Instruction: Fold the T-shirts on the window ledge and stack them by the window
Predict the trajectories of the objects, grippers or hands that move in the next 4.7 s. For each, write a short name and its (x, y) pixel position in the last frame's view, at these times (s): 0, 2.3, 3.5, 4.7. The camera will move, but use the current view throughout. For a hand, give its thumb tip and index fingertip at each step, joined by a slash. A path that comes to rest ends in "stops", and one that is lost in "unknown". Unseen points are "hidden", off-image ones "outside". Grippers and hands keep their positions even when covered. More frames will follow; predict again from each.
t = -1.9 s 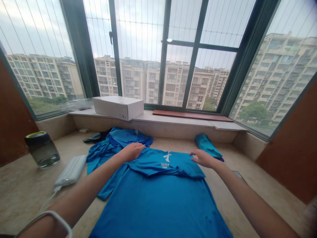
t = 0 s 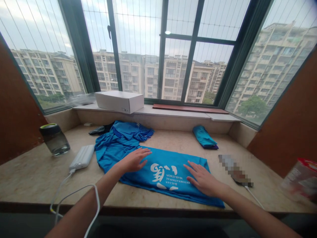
turquoise Dalian marathon T-shirt: (167, 176) (171, 178) (167, 177) (178, 186)
left hand: (144, 164)/(147, 158) (144, 174)/(150, 166) (159, 150)/(163, 148) (154, 204)/(165, 196)
right hand: (187, 178)/(184, 166) (198, 190)/(192, 190) (173, 166)/(172, 157) (203, 205)/(197, 197)

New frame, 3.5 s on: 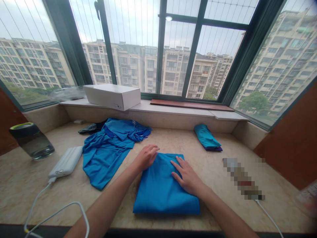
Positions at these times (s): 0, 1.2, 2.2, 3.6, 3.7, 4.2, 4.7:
turquoise Dalian marathon T-shirt: (165, 186) (184, 207) (189, 187) (201, 172) (201, 167) (193, 134) (192, 136)
left hand: (156, 154)/(161, 151) (147, 228)/(161, 218) (180, 211)/(183, 183) (181, 154)/(181, 156) (177, 151)/(176, 152) (175, 155)/(176, 165) (172, 159)/(176, 171)
right hand: (171, 173)/(171, 161) (209, 233)/(201, 222) (192, 209)/(185, 189) (196, 160)/(192, 155) (196, 153)/(194, 147) (190, 134)/(191, 129) (190, 139)/(192, 135)

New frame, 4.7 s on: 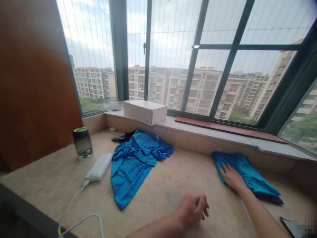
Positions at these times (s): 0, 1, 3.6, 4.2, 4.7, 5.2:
turquoise Dalian marathon T-shirt: (227, 167) (272, 193) stops
royal blue Yantai marathon T-shirt: (153, 145) (151, 147) (231, 200) (169, 220) (151, 218) (186, 213)
left hand: (205, 194)/(207, 212) (168, 145)/(168, 143) (143, 135)/(144, 140) (153, 133)/(153, 137) (135, 134)/(137, 137) (169, 146)/(170, 142)
right hand: (222, 169)/(224, 163) (198, 199)/(194, 189) outside (201, 186)/(197, 178) (195, 203)/(186, 203) (216, 161)/(217, 156)

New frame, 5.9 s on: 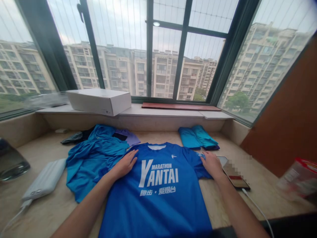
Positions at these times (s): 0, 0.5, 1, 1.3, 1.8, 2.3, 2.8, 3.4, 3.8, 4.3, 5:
royal blue Yantai marathon T-shirt: (158, 193) (156, 190) (158, 183) (153, 186) (158, 186) (155, 189) (161, 189) (162, 196) (163, 195) (160, 194) (161, 192)
left hand: (137, 158)/(137, 151) (147, 159)/(146, 152) unknown
right hand: (201, 156)/(200, 153) (204, 154)/(203, 155) (179, 149)/(175, 147) (174, 170)/(172, 159) (173, 164)/(175, 154) (166, 160)/(167, 151) (171, 160)/(172, 153) (171, 164)/(172, 155) (172, 162)/(173, 154) (171, 161)/(172, 153) (171, 162)/(171, 155)

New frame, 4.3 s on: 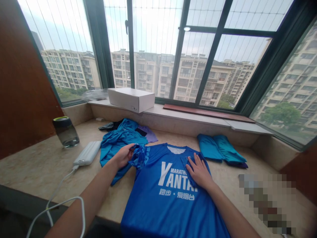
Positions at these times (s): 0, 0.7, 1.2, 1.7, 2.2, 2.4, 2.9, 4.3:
royal blue Yantai marathon T-shirt: (173, 193) (173, 192) (174, 192) (171, 171) (164, 179) (163, 185) (165, 175) (163, 184)
left hand: (138, 144)/(139, 147) (161, 158)/(162, 152) (155, 149)/(156, 144) (156, 130)/(155, 128) (144, 150)/(144, 148) (151, 145)/(154, 142) (151, 133)/(154, 133) (149, 166)/(150, 156)
right hand: (187, 165)/(189, 157) (187, 165)/(187, 159) (200, 156)/(202, 153) (201, 138)/(200, 138) (200, 167)/(198, 166) (191, 158)/(189, 153) (202, 145)/(200, 143) (204, 172)/(206, 166)

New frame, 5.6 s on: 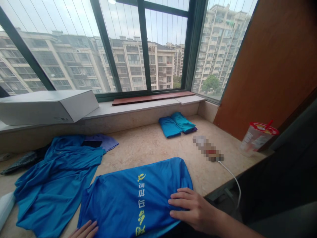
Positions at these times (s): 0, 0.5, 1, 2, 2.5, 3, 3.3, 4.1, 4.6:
royal blue Yantai marathon T-shirt: (139, 202) (143, 206) (142, 199) (157, 158) (155, 161) (150, 181) (154, 178) (141, 184) (149, 190)
right hand: (179, 216)/(171, 217) (190, 220)/(180, 213) (165, 151)/(162, 144) (194, 161)/(188, 158) (194, 166)/(189, 164) (185, 165)/(179, 160) (178, 151)/(177, 153) (152, 199)/(143, 189) (168, 223)/(159, 222)

